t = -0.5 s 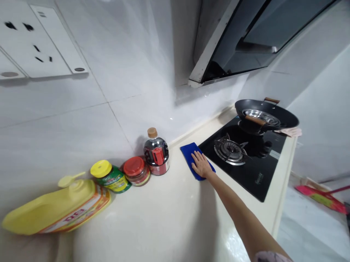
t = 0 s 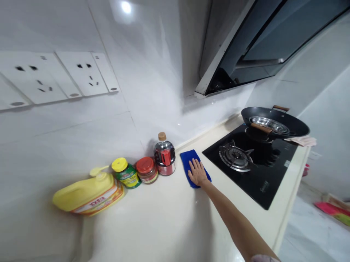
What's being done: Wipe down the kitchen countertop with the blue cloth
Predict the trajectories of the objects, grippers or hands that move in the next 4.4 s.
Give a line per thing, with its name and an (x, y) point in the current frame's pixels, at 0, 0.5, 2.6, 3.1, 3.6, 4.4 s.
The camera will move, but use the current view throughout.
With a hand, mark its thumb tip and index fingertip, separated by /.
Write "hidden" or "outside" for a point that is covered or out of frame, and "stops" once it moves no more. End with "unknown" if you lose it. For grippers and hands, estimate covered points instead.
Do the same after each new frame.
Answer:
blue cloth: (195, 167) (183, 216) (232, 210) (207, 169) (197, 177) (165, 246)
right hand: (188, 171)/(190, 161) (167, 255)/(168, 229) (222, 216)/(220, 199) (196, 165)/(197, 156) (183, 180)/(182, 169) outside

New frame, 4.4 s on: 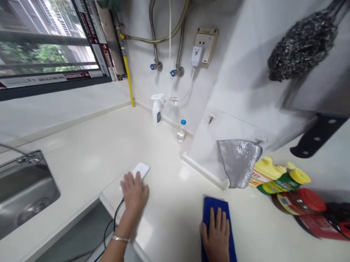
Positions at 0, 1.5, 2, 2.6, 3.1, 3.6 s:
blue cloth: (218, 229) (175, 191) (222, 236) stops
white power bank: (137, 175) (123, 161) (123, 161) (123, 161) (123, 161) hidden
clear plastic bottle with blue cap: (182, 132) (179, 127) (176, 129) (191, 183) outside outside
left hand: (147, 184)/(141, 173) (178, 131)/(173, 123) (179, 125)/(177, 123) (195, 171)/(191, 162) outside/(302, 261) outside
right hand: (205, 225)/(214, 209) (166, 187)/(164, 174) unknown

